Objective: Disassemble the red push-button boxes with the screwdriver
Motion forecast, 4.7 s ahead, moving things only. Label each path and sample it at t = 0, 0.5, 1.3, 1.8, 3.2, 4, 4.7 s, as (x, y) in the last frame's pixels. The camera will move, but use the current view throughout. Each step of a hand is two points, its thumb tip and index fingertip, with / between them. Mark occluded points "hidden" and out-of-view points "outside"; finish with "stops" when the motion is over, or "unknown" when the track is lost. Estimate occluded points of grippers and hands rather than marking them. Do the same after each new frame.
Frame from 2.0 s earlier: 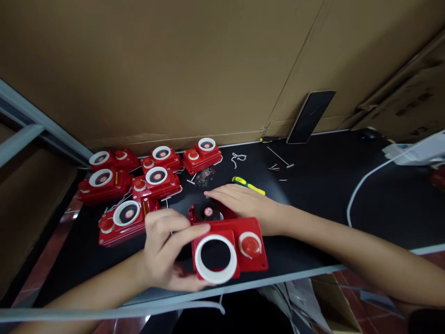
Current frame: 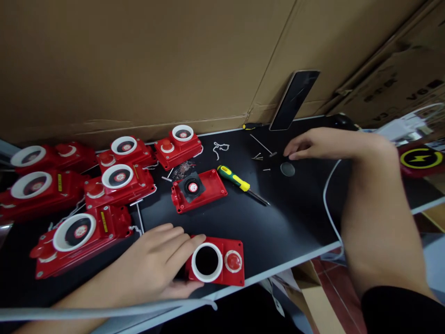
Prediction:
red box front cover: (217, 261) (217, 258) (216, 258) (217, 258) (211, 235) (209, 227) (210, 232)
white plastic ring: (207, 262) (207, 260) (207, 258) (207, 259) (200, 236) (200, 228) (201, 234)
black button insert with red label: (192, 187) (192, 187) (192, 187) (192, 187) (304, 147) (298, 174) (294, 189)
left hand: (204, 271)/(205, 241) (200, 265)/(204, 238) (201, 265)/(203, 237) (204, 270)/(203, 238) (194, 249)/(194, 225) (194, 244)/(189, 222) (200, 252)/(198, 222)
right hand: (285, 160)/(283, 162) (257, 156)/(254, 158) (255, 156)/(252, 159) (259, 158)/(255, 162) (282, 150)/(279, 152) (244, 214)/(239, 204) (201, 255)/(198, 222)

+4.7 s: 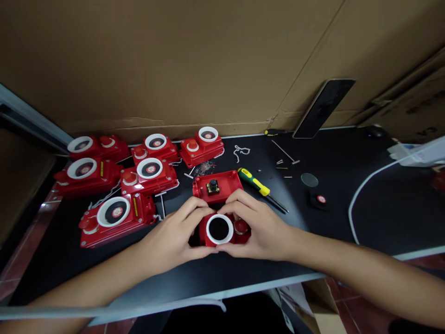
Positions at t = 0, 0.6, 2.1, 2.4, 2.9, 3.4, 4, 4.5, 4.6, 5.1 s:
white plastic ring: (219, 229) (220, 230) (225, 234) (287, 162) (285, 162) (289, 173) (277, 163) (276, 165) (279, 161) (281, 161)
right hand: (218, 249)/(217, 218) (223, 251)/(211, 222) (222, 254)/(209, 222) (282, 171)/(271, 154) (281, 168)/(275, 161) (289, 182)/(282, 172) (276, 169)/(270, 161) (276, 171)/(270, 160) (276, 169)/(272, 159) (279, 168)/(276, 157)

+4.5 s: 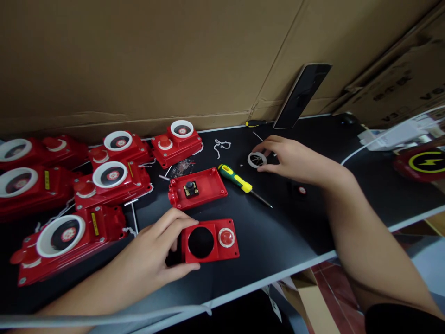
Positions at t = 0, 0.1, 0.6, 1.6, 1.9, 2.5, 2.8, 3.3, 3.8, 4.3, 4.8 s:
red box front cover: (211, 240) (211, 240) (211, 240) (205, 222) (204, 213) (202, 207) (202, 201) (205, 201) (210, 199) (198, 167) (198, 169)
left hand: (195, 259)/(198, 231) (195, 259)/(198, 230) (194, 257)/(199, 230) (189, 237)/(183, 211) (188, 228)/(180, 202) (183, 226)/(179, 199) (180, 225)/(179, 203) (182, 227)/(181, 216) (170, 227)/(172, 226) (176, 237)/(175, 245) outside/(10, 282)
right hand: (257, 165)/(251, 155) (257, 164)/(253, 153) (260, 162)/(257, 151) (226, 204)/(222, 193) (221, 231)/(209, 192) (215, 218)/(203, 189) (214, 214)/(204, 184) (216, 220)/(211, 199) (212, 210)/(200, 185) (199, 177)/(190, 157) (224, 172)/(230, 160)

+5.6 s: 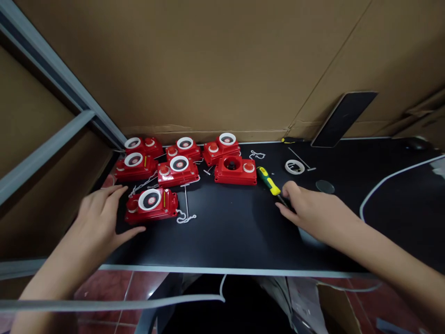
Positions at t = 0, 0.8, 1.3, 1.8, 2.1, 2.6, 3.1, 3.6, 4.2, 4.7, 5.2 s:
small T-shaped metal hammer: (186, 200) (190, 195) (193, 192) (196, 190) stops
white string: (184, 218) (216, 205) (227, 199) (227, 204) (228, 204) (228, 213) (228, 217) (226, 212) (222, 218) (222, 211) (222, 211)
left hand: (144, 216)/(132, 191) (212, 208)/(213, 208) (231, 200)/(226, 211) (227, 205)/(226, 212) (227, 208)/(226, 211) (225, 214)/(222, 219) (225, 217)/(225, 220) (225, 217)/(220, 211) (220, 223)/(218, 212) (220, 220)/(218, 209) (223, 221)/(218, 209)
right hand: (280, 202)/(286, 199) (231, 208)/(220, 189) (229, 200)/(231, 203) (230, 199)/(229, 203) (229, 203)/(231, 203) (230, 213)/(229, 214) (233, 214)/(231, 219) (232, 209)/(230, 215) (226, 215)/(222, 220) (227, 213)/(223, 212) (229, 215)/(221, 223)

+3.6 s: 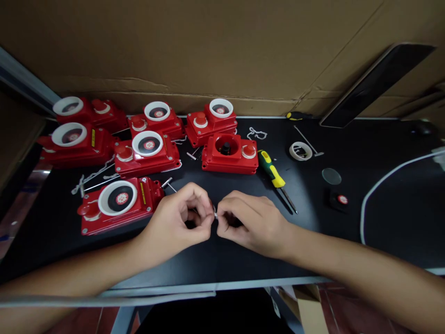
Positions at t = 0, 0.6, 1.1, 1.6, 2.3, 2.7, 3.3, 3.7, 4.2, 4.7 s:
white string: (216, 215) (210, 223) (210, 215) (209, 216) (209, 216) (211, 217) (211, 215) (213, 215) (213, 212) (220, 214)
left hand: (213, 222)/(208, 214) (207, 230)/(204, 216) (207, 225)/(204, 211) (211, 229)/(204, 214) (210, 226)/(204, 210) (209, 227)/(205, 213) (211, 223)/(205, 211) (214, 219)/(208, 215) (213, 205)/(208, 214) (213, 219)/(214, 213)
right hand: (224, 211)/(220, 219) (215, 220)/(210, 227) (216, 218)/(211, 220) (221, 228)/(209, 233) (216, 216)/(212, 215) (220, 214)/(215, 221) (218, 217)/(212, 214) (218, 215)/(217, 219) (222, 215)/(221, 221) (226, 214)/(229, 215)

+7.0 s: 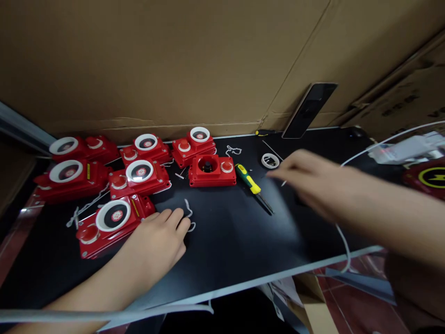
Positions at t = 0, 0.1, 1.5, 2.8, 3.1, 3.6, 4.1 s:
green and yellow screwdriver: (253, 186) (253, 186) (253, 186) (246, 182) (264, 168) (267, 161) (260, 164)
red push-button box: (114, 224) (114, 224) (147, 215) (183, 206) (183, 203) (184, 199) (179, 197)
small T-shaped metal hammer: (297, 156) (323, 144) (274, 153) (282, 149) hidden hidden hidden
white string: (189, 215) (185, 215) (207, 218) (232, 220) stops
left hand: (171, 233)/(179, 237) (172, 231)/(180, 235) (158, 210)/(163, 203) (182, 221)/(184, 195) (184, 216)/(181, 187) (186, 209)/(174, 181) (187, 210)/(174, 181)

